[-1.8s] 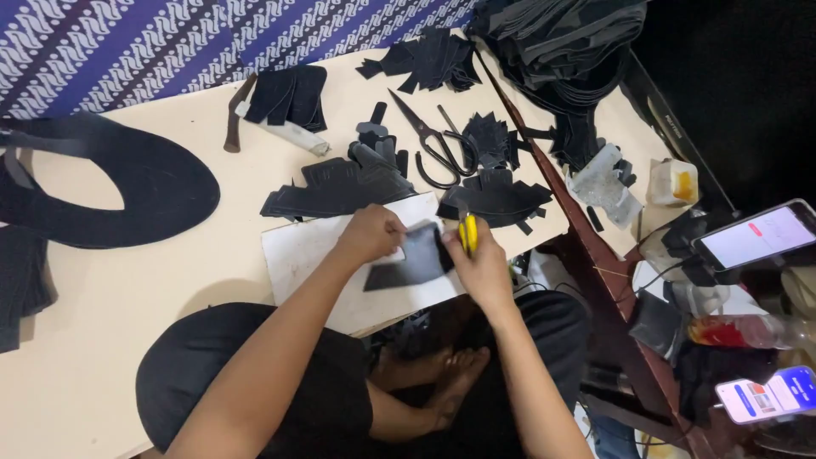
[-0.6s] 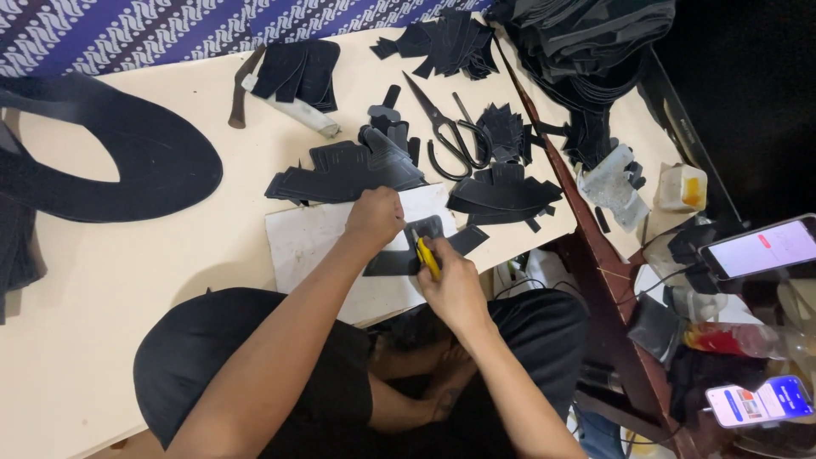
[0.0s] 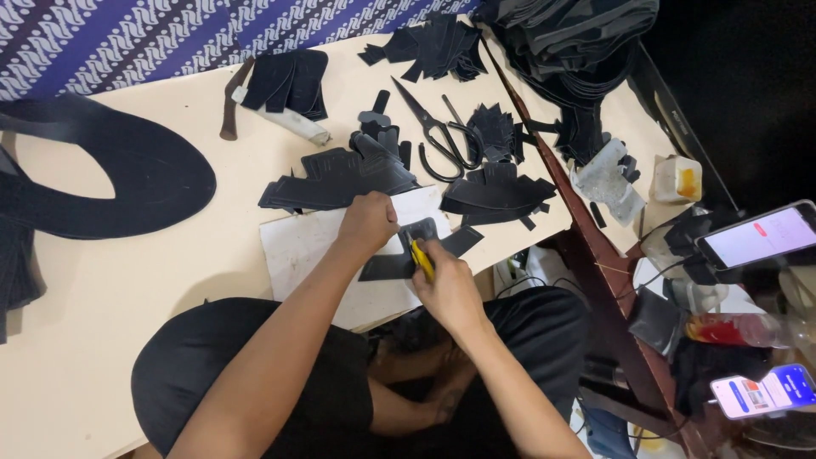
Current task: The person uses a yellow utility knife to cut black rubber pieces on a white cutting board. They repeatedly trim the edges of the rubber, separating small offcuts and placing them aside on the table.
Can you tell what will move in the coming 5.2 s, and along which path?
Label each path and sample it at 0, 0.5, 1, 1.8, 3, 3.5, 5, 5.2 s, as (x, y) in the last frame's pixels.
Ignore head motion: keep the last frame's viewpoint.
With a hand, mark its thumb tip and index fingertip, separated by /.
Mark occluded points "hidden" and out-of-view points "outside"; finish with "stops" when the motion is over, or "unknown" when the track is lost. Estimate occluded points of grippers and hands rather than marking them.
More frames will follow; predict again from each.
yellow utility knife: (422, 260) (416, 256) (414, 261) (422, 272) (480, 243) (436, 261) (421, 261) (421, 261)
left hand: (392, 226)/(395, 226) (390, 225)/(392, 225) (387, 226)/(391, 227) (401, 241)/(399, 227) (429, 242)/(432, 233) (400, 227)/(400, 222) (405, 229)/(400, 227) (407, 229)/(397, 226)
right hand: (420, 273)/(418, 249) (420, 271)/(417, 245) (418, 279)/(417, 251) (421, 286)/(421, 258) (449, 237)/(458, 224) (435, 274)/(433, 238) (423, 275)/(418, 245) (426, 273)/(420, 243)

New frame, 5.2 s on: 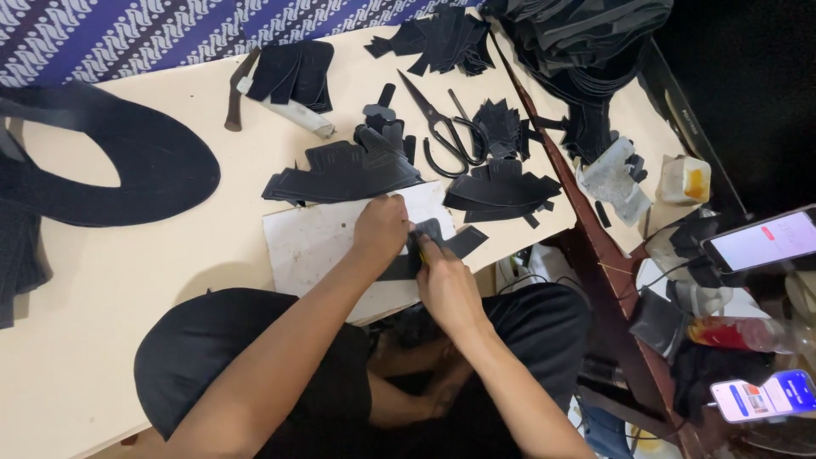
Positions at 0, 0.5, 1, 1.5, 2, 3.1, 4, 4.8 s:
yellow utility knife: (422, 256) (423, 262) (423, 266) (478, 258) (490, 241) (511, 266) (498, 290) (508, 270)
black rubber piece: (421, 251) (424, 252) (424, 251) (430, 249) (430, 247) (449, 253) (459, 240) (493, 189)
left hand: (410, 224)/(400, 221) (409, 223)/(395, 218) (407, 222)/(397, 219) (423, 236)/(419, 227) (440, 238)/(439, 233) (453, 244)/(452, 240) (450, 225)/(444, 221) (333, 167)/(317, 139)
right hand: (427, 269)/(422, 239) (427, 279)/(425, 248) (428, 281)/(426, 252) (473, 259)/(475, 245) (448, 228)/(466, 216) (483, 252)/(491, 249) (482, 251)/(491, 267) (504, 257)/(509, 247)

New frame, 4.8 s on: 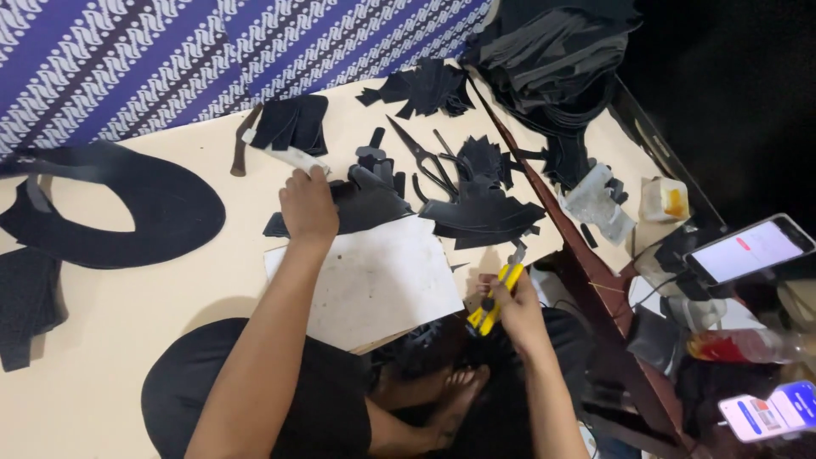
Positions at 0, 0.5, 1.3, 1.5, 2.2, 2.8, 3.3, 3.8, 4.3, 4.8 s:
yellow utility knife: (498, 291) (495, 300) (445, 287) (440, 288) (424, 284) (421, 282) (416, 279) (414, 281) (415, 287) (419, 291)
black rubber piece: (344, 209) (402, 279) (412, 279) (415, 278) stops
left hand: (331, 203)/(316, 178) (385, 263)/(380, 254) (406, 255)/(403, 252) (408, 254)/(404, 247) (399, 259)/(402, 249) (399, 259)/(401, 248) (400, 255)/(401, 247) (397, 249)/(393, 243) stops
right hand: (494, 279)/(499, 269) (493, 287)/(502, 265) (437, 286)/(439, 261) (434, 292)/(432, 264) (418, 295)/(416, 272) (417, 291)/(412, 271) (418, 290)/(415, 271) (418, 294)/(416, 273) (422, 300)/(417, 279) (425, 305)/(420, 284)

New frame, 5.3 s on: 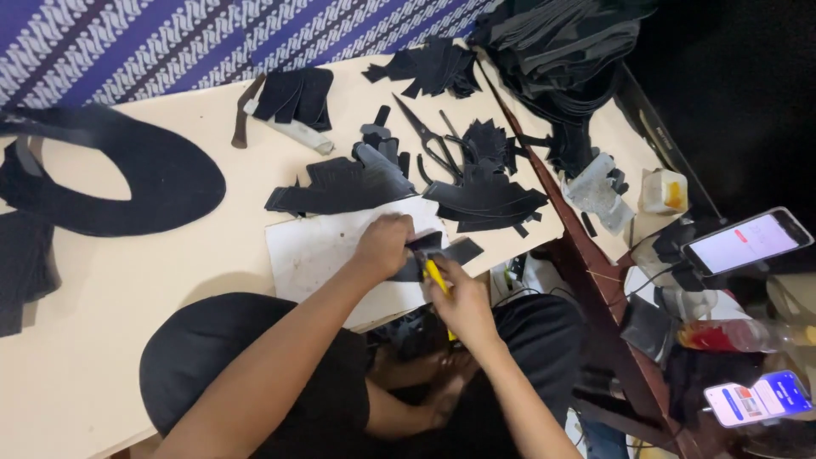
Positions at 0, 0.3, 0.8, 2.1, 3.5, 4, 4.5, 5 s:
yellow utility knife: (437, 280) (490, 253) (488, 251) (420, 270) (413, 274) (419, 277) (474, 249) (471, 243)
black rubber piece: (425, 255) (436, 258) (435, 259) (409, 263) (412, 262) (420, 259) (432, 257) (409, 257)
left hand: (408, 249)/(407, 237) (443, 248)/(441, 241) (432, 249)/(433, 245) (398, 229)/(400, 230) (393, 230)/(390, 227) (398, 244)/(398, 233) (433, 243)/(428, 229) (390, 244)/(385, 233)
right hand: (435, 281)/(436, 268) (457, 246)/(469, 225) (451, 245)/(459, 229) (413, 277)/(414, 252) (415, 290)/(415, 265) (417, 289)/(419, 265) (449, 241)/(457, 227) (462, 242)/(467, 222)

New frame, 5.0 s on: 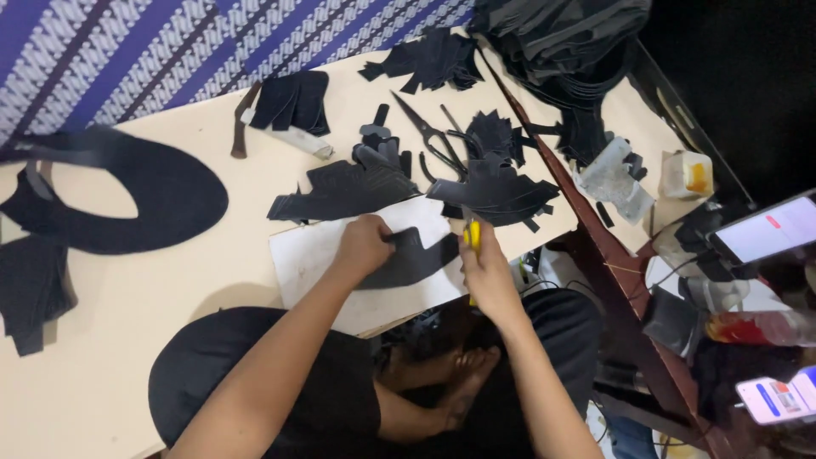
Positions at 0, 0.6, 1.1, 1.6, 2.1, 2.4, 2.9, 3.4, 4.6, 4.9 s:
yellow utility knife: (473, 245) (427, 268) (425, 263) (426, 261) (425, 266) (425, 269) (428, 275) (434, 263) (428, 262) (426, 265)
left hand: (394, 247)/(389, 236) (403, 238)/(410, 232) (402, 239)/(410, 232) (409, 230)/(408, 232) (410, 232)/(404, 233) (408, 232)/(403, 233) (404, 231)/(404, 235) (407, 245)/(408, 232) (411, 230)/(406, 229) (411, 231)/(406, 229)
right hand: (463, 244)/(469, 222) (424, 280)/(423, 255) (423, 275)/(421, 252) (425, 272)/(423, 251) (424, 277)/(423, 255) (426, 282)/(424, 258) (428, 290)/(426, 265) (432, 272)/(429, 249) (428, 275)/(426, 249) (428, 278)/(426, 252)

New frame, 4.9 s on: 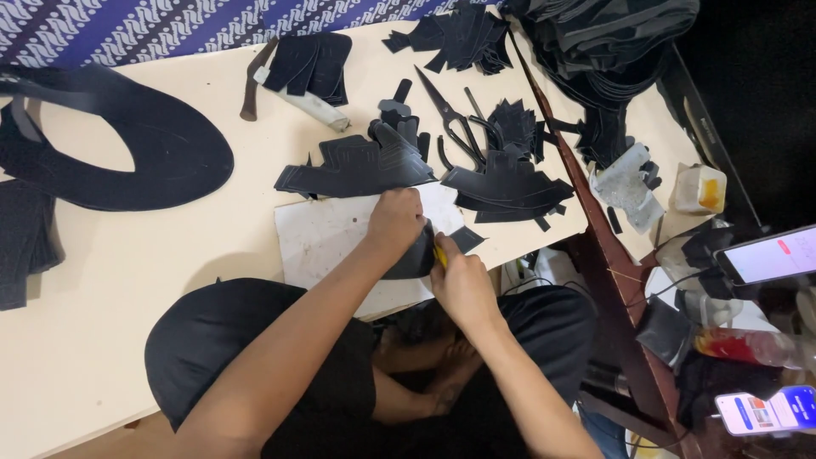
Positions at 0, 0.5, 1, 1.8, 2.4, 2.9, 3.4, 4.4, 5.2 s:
yellow utility knife: (440, 255) (441, 262) (444, 262) (499, 247) (504, 245) (514, 253) (531, 258) (518, 264) (542, 295)
black rubber piece: (418, 255) (420, 256) (423, 253) (445, 250) (450, 254) (456, 251) (462, 236) (512, 193) (512, 193)
black rubber piece: (352, 170) (352, 170) (352, 170) (352, 170) (352, 170) (352, 170) (352, 170) (364, 171) (408, 224)
left hand: (422, 217)/(417, 214) (422, 216)/(416, 215) (421, 228)/(418, 218) (463, 242)/(462, 231) (468, 246)/(462, 241) (465, 236)/(460, 235) (457, 215)/(454, 214) (353, 165)/(344, 147) (413, 201)/(412, 187)
right hand: (441, 269)/(440, 241) (443, 279)/(441, 250) (443, 278)/(442, 251) (470, 235)/(476, 223) (472, 239)/(482, 220) (493, 240)/(495, 227) (515, 229)/(522, 225) (514, 248)/(520, 238) (544, 281)/(566, 265)

